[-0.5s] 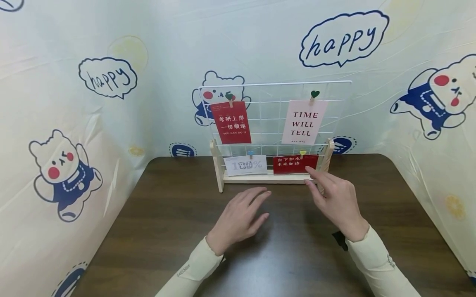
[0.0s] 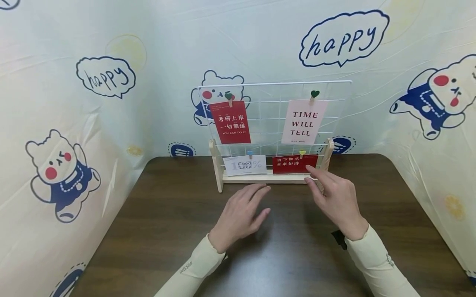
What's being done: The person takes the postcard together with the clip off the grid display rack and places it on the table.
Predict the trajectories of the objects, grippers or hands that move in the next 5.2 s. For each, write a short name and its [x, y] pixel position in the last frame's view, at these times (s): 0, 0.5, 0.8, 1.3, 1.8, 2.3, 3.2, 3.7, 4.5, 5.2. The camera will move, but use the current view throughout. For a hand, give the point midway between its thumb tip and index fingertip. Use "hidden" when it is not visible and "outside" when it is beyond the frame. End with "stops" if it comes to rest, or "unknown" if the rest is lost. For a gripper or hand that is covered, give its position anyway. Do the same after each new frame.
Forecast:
left hand: [263, 199] [263, 196] [263, 193] [265, 184] [265, 175] [270, 170] [283, 158] [286, 149] [289, 139] [288, 135]
right hand: [300, 175] [300, 174] [298, 171] [301, 165] [302, 159] [302, 155] [303, 144] [305, 136] [308, 117] [311, 103]

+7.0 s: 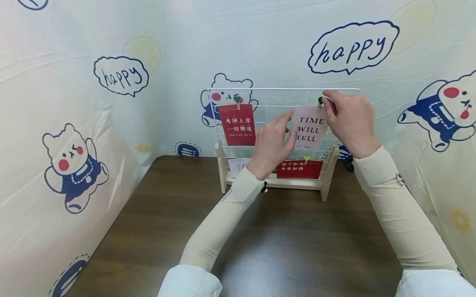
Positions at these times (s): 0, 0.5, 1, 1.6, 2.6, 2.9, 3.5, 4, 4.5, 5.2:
pale pink TIME WILL TELL postcard: [309, 129] [310, 129] [311, 129] [309, 129] [292, 139] [285, 144] [279, 154] [272, 160] [264, 168] [251, 182]
wooden clip with green heart: [321, 103] [321, 103] [320, 104] [319, 104] [312, 114] [313, 120] [331, 131] [354, 141] [358, 154] [355, 170]
left hand: [290, 119] [292, 116] [292, 116] [292, 115] [275, 125] [267, 130] [260, 140] [252, 147] [245, 155] [233, 168]
right hand: [317, 95] [314, 96] [314, 97] [312, 96] [307, 108] [308, 117] [325, 127] [348, 137] [354, 149] [351, 165]

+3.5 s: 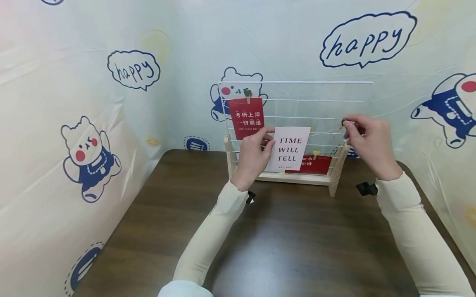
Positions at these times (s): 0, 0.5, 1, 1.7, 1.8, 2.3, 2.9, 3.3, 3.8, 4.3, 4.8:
pale pink TIME WILL TELL postcard: [289, 148] [282, 155] [274, 163] [260, 176] [259, 180] [253, 190] [247, 199] [246, 202] stops
wooden clip with green heart: [343, 125] [366, 136] [369, 150] [365, 166] [365, 169] [359, 181] [358, 186] [354, 190] [350, 190] [358, 191] [360, 193]
left hand: [270, 135] [262, 141] [255, 149] [242, 163] [241, 166] [235, 175] [230, 185] [227, 188] stops
right hand: [336, 122] [360, 132] [366, 145] [361, 161] [360, 165] [354, 177] [354, 182] [354, 185] [346, 188] [353, 189] [355, 189]

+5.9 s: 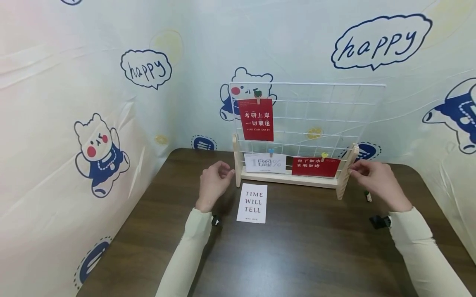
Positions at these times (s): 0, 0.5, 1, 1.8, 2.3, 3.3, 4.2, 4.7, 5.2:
left hand: [224, 170] [223, 162] [226, 148] [231, 136] [232, 132] [235, 124] [236, 120] [238, 117] [236, 116]
right hand: [344, 172] [329, 166] [315, 158] [291, 146] [277, 135] [263, 114] [257, 96] [251, 92] [250, 92]

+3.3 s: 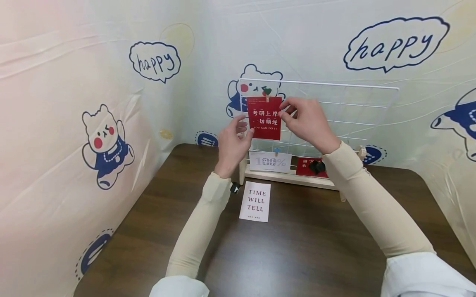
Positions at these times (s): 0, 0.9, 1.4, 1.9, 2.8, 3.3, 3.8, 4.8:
red YOU CAN DO IT postcard: [265, 118] [265, 118] [265, 118] [264, 118] [263, 119] [263, 119] [264, 122] [280, 141]
wooden clip with green heart: [267, 94] [267, 94] [267, 94] [267, 94] [266, 95] [266, 91] [276, 90] [302, 108]
left hand: [243, 121] [245, 118] [246, 115] [244, 114] [243, 113] [242, 114] [244, 116] [259, 134]
right hand: [273, 112] [267, 94] [261, 90] [260, 90] [259, 89] [259, 86] [267, 85] [293, 105]

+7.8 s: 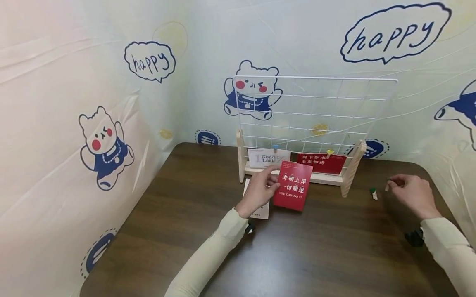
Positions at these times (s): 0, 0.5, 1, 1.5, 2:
red YOU CAN DO IT postcard: [292, 186] [290, 194] [289, 200] stops
wooden clip with green heart: [387, 186] [387, 190] [386, 193] stops
left hand: [274, 176] [274, 184] [272, 190] stops
right hand: [384, 183] [383, 186] [382, 190] [381, 192] [381, 193]

